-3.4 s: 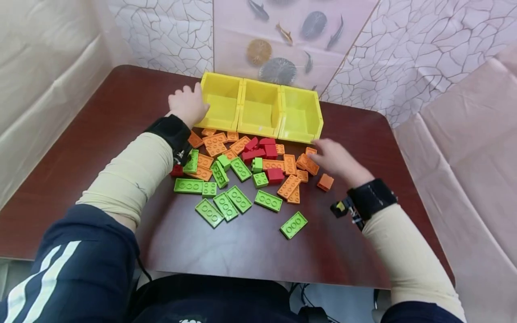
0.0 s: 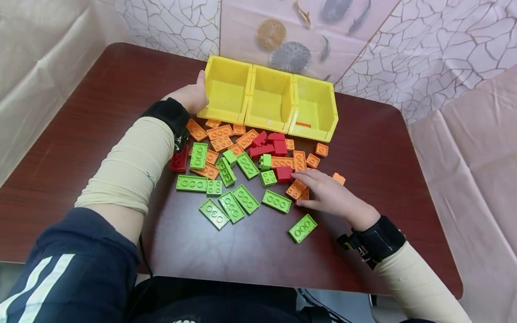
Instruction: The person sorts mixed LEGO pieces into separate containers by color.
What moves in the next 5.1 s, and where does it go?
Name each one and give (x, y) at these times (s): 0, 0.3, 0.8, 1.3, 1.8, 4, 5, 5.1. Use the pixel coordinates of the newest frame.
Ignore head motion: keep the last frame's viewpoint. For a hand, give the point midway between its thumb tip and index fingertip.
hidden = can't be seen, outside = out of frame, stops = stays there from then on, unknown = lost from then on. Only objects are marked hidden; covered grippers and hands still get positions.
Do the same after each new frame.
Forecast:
orange rectangular LEGO plate: (296, 188) (294, 188) (294, 191) (306, 169) (310, 126) (305, 124) stops
orange rectangular LEGO plate: (300, 161) (300, 161) (300, 161) (300, 161) (300, 161) (301, 162) (314, 108) (312, 105)
right hand: (299, 190) (297, 188) (299, 190) (313, 170) (318, 129) (302, 164) (317, 105) (316, 103)

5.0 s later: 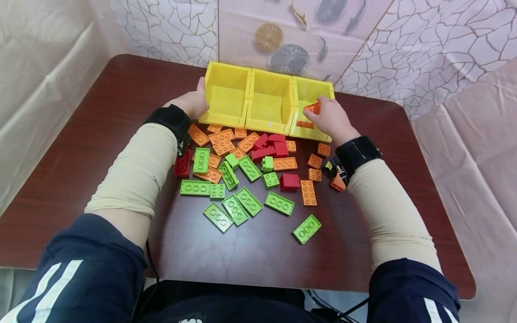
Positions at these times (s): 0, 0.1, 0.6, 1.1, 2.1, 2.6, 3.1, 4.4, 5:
orange rectangular LEGO plate: (312, 109) (310, 106) (305, 111) (302, 115) (303, 124) stops
orange rectangular LEGO plate: (309, 193) (309, 193) (309, 193) (309, 193) (309, 193) (309, 193) (308, 192) (321, 158) (307, 118)
right hand: (316, 106) (315, 103) (313, 107) (307, 117) (307, 114) (312, 151) (310, 187) (321, 158) (311, 120)

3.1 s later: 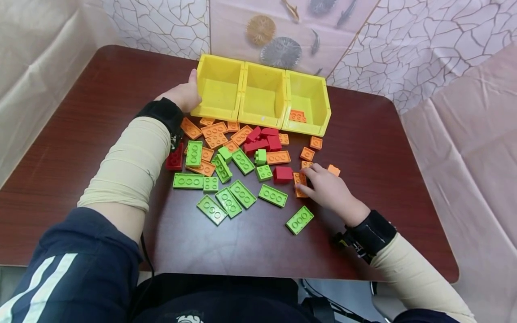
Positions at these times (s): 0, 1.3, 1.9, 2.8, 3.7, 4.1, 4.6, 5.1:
orange rectangular LEGO plate: (301, 185) (314, 151) (300, 112) (295, 111) (293, 116) (297, 113) stops
right hand: (303, 180) (314, 151) (304, 114) (298, 111) (295, 110) (298, 108) (306, 131) (288, 155)

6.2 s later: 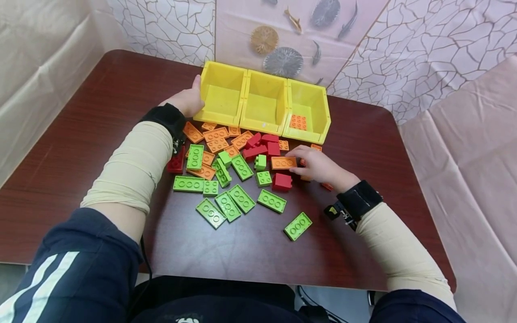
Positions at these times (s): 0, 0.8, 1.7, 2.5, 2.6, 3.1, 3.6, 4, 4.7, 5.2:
orange rectangular LEGO plate: (284, 162) (306, 115) (299, 111) stops
small square orange LEGO piece: (306, 162) (306, 162) (306, 162) (306, 162) (306, 162) (306, 162) (306, 160) (310, 130) (298, 107) (296, 110)
right hand: (293, 164) (315, 119) (304, 111) (301, 112) (302, 111) (308, 138) (305, 159) (308, 131) (302, 106) (298, 110)

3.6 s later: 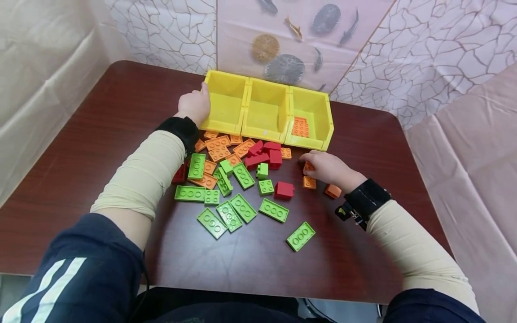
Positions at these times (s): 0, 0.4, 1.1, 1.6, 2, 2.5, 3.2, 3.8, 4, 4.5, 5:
small square orange LEGO piece: (309, 167) (312, 137) (300, 113) (297, 116) (297, 117) (296, 119) (296, 119) (296, 119) (296, 119) (296, 119) hidden
small square orange LEGO piece: (318, 157) (318, 157) (318, 157) (318, 157) (318, 157) (318, 157) (315, 159) (315, 163) (314, 156) (307, 114) (302, 116)
right hand: (307, 166) (310, 137) (304, 112) (300, 116) (299, 117) (317, 128) (320, 167) (315, 164) (314, 154) (312, 116) (308, 116)

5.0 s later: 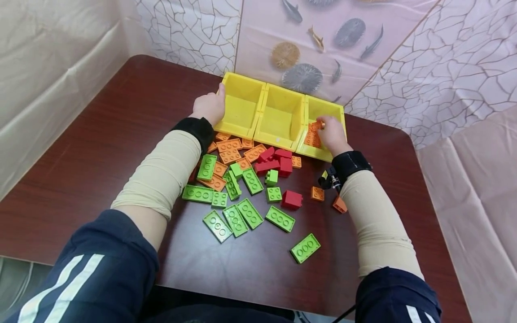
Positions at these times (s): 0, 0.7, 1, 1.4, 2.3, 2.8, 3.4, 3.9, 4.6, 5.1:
small square orange LEGO piece: (317, 193) (317, 193) (317, 193) (317, 193) (318, 189) (334, 152) (326, 144) stops
small square orange LEGO piece: (296, 161) (296, 161) (296, 161) (296, 161) (296, 161) (296, 161) (296, 161) (296, 161) (297, 161) (303, 170)
right hand: (323, 125) (322, 126) (321, 126) (325, 141) (317, 188) (335, 154) (333, 147) (334, 150) (306, 164) (311, 175)

